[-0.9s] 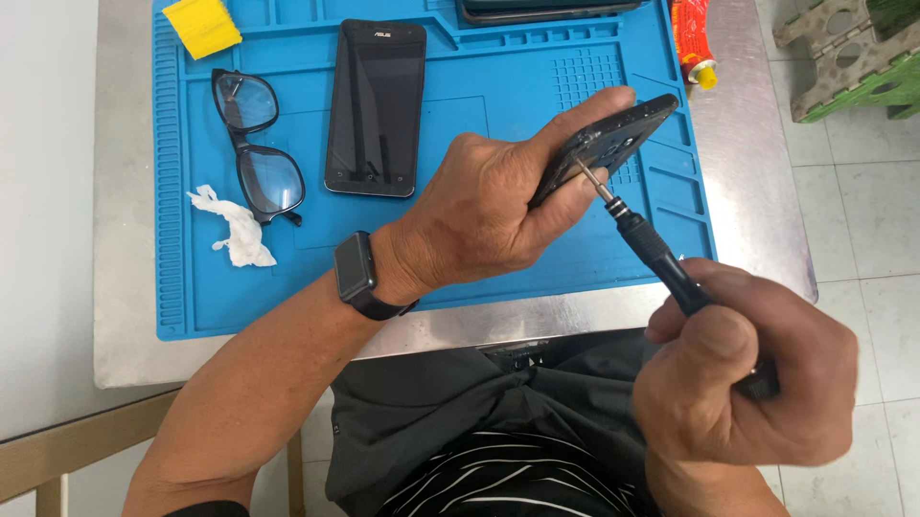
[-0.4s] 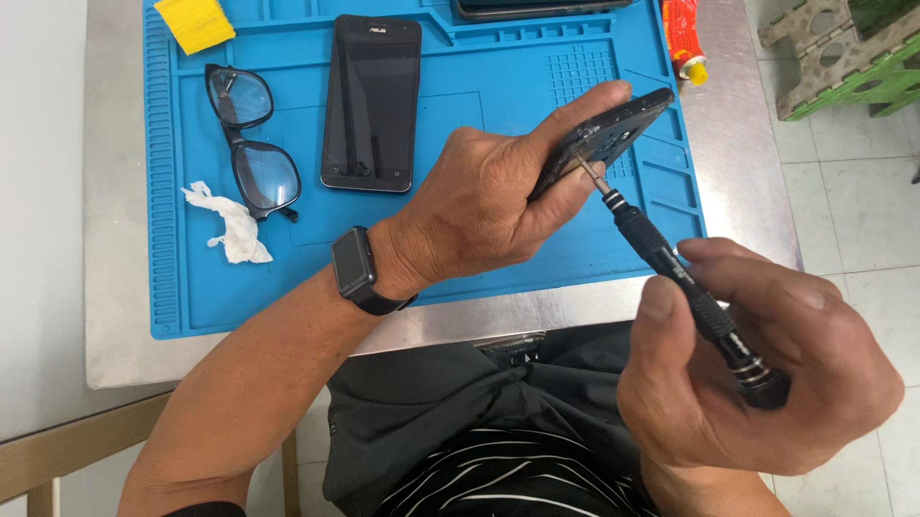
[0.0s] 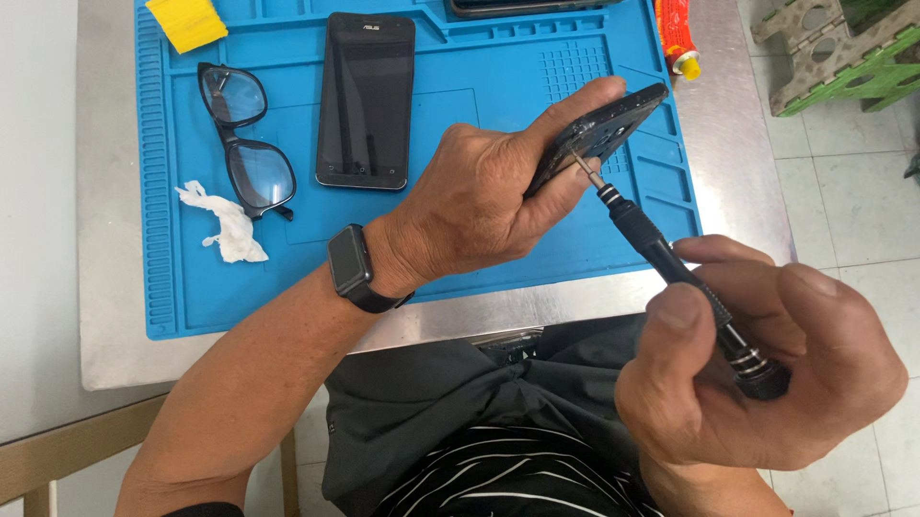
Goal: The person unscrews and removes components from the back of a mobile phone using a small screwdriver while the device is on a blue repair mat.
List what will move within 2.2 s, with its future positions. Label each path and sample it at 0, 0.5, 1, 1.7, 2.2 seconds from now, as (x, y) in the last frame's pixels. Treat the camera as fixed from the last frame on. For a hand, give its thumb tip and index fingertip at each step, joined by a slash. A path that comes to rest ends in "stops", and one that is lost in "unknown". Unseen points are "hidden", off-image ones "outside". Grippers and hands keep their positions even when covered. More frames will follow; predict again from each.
right hand: (698, 287)/(807, 289) (699, 290)/(797, 283) (677, 280)/(805, 283) (728, 324)/(795, 276) (674, 295)/(797, 290)

